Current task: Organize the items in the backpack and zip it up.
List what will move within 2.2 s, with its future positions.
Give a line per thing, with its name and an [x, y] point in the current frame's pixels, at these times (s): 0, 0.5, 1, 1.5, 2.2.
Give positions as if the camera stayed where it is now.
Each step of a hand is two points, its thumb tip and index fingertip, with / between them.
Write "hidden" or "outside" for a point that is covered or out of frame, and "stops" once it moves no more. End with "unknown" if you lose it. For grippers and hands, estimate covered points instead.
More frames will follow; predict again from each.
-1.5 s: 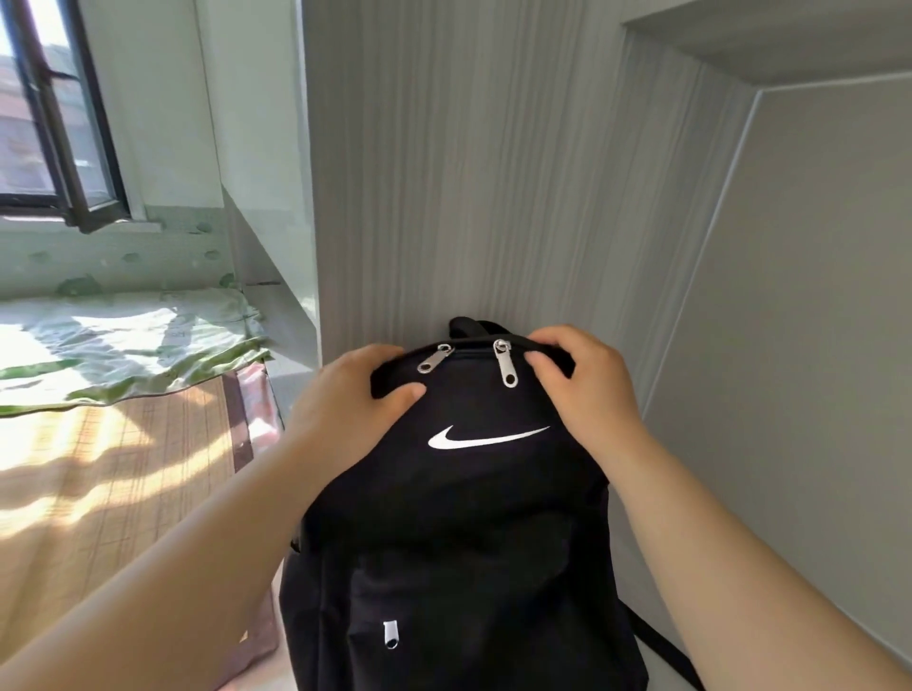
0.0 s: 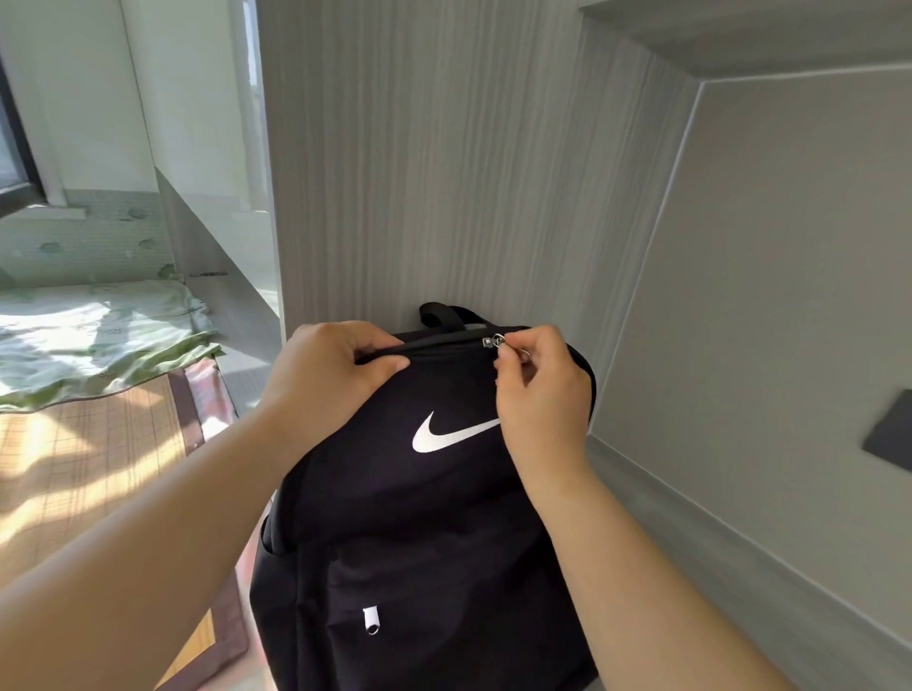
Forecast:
left hand: [399, 351]/[405, 342] [417, 350]/[419, 336] [417, 344]/[422, 331] [419, 344]/[424, 334] [401, 353]/[404, 332]
right hand: [505, 340]/[503, 336] [521, 338]/[514, 363] [492, 362]/[470, 371] [472, 358]/[470, 368] [506, 452]/[496, 448]

